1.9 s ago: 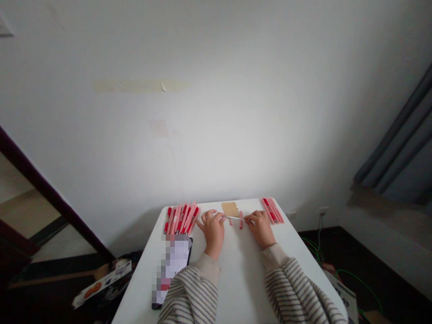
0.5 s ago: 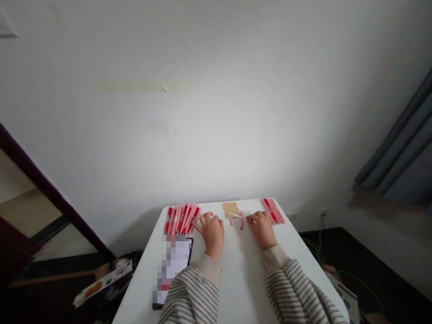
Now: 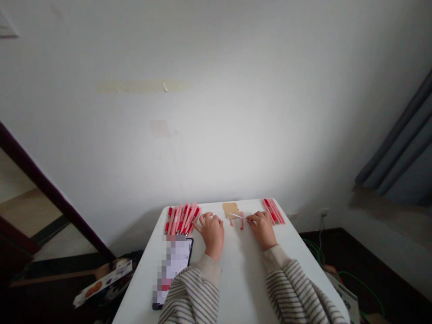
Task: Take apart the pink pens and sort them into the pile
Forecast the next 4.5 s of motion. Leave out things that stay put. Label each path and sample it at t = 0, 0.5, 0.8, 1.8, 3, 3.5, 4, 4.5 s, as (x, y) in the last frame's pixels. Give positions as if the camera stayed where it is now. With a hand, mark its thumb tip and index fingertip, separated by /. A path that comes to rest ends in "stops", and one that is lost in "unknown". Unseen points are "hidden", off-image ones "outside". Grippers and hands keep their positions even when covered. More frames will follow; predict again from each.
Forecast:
white pen refill: (240, 217) (236, 218) (236, 219) (222, 214) stops
left hand: (220, 222)/(220, 222) (229, 221)/(229, 217) (229, 222)/(230, 220) (217, 219)/(217, 218) (224, 226)/(222, 221) (224, 230)/(220, 219) (222, 232)/(215, 218) (221, 232)/(215, 217)

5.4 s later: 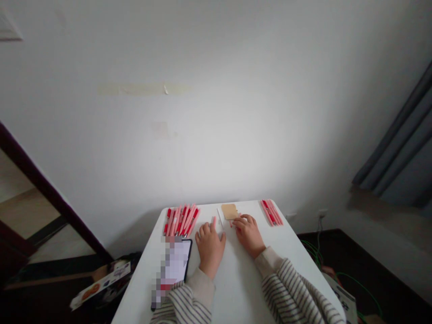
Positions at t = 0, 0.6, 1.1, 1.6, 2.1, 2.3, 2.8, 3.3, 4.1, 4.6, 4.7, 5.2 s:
left hand: (222, 234)/(215, 219) (221, 233)/(214, 220) (223, 231)/(217, 219) (229, 224)/(226, 220) (228, 223)/(229, 224) (229, 223)/(230, 224) (228, 224)/(229, 223) (229, 225)/(231, 224) (228, 226)/(230, 224) (231, 226)/(232, 224) stops
right hand: (238, 227)/(230, 224) (242, 220)/(238, 215) (243, 217)/(240, 217) (243, 217)/(241, 217) (243, 217)/(241, 217) (244, 217)/(241, 217) (244, 217)/(241, 216) (240, 220)/(237, 219) (237, 224)/(234, 223) stops

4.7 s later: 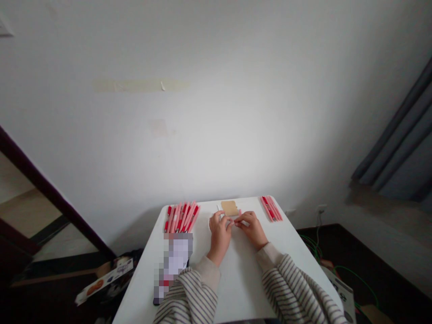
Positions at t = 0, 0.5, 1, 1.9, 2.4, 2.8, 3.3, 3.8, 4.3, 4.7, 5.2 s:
right hand: (235, 220)/(234, 222) (237, 220)/(235, 220) (238, 219)/(236, 217) (243, 217)/(238, 215) (241, 222)/(238, 220) (243, 219)/(239, 218) (241, 217)/(238, 216) (239, 218)/(237, 217) (238, 220)/(235, 218) (238, 220)/(235, 217) (241, 216)/(237, 214)

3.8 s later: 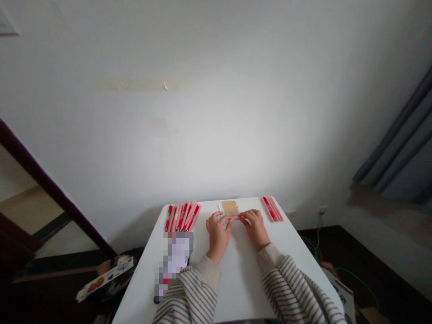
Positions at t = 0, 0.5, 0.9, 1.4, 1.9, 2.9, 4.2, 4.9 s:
white pen refill: (219, 208) (219, 208) (219, 208) (219, 208) (219, 208) (220, 213) (222, 213) (231, 211)
left hand: (231, 221)/(231, 219) (232, 222)/(233, 220) (232, 222)/(233, 220) (230, 222)/(229, 217) (228, 222)/(228, 219) (224, 225)/(222, 221) (217, 222)/(218, 218) (223, 220)/(224, 220)
right hand: (240, 218)/(237, 217) (239, 220)/(236, 218) (238, 220)/(235, 217) (241, 216)/(238, 214) (244, 215)/(242, 212) (239, 222)/(236, 222) (241, 221)/(237, 220) (244, 216)/(241, 209)

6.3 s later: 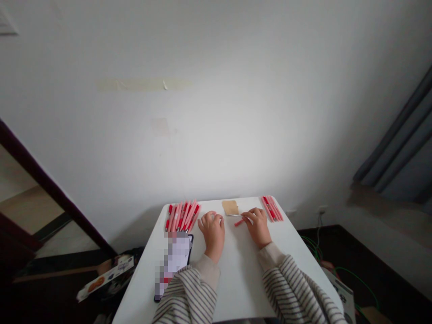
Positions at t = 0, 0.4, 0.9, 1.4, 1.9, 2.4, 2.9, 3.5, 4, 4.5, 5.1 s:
pink pen barrel: hidden (213, 218) (212, 217) (213, 217) (214, 217) (215, 216) (216, 215) (219, 215) (222, 217) stops

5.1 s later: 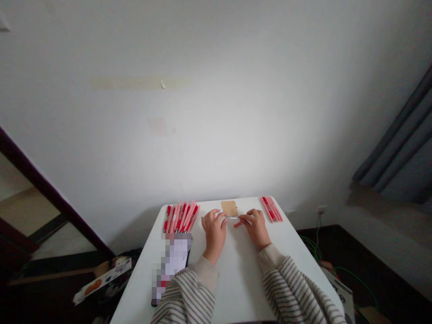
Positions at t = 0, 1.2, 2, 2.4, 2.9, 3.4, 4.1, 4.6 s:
left hand: (225, 220)/(226, 215) (213, 219)/(211, 220) (218, 219)/(219, 215) (220, 220)/(223, 217) (226, 220)/(229, 219) stops

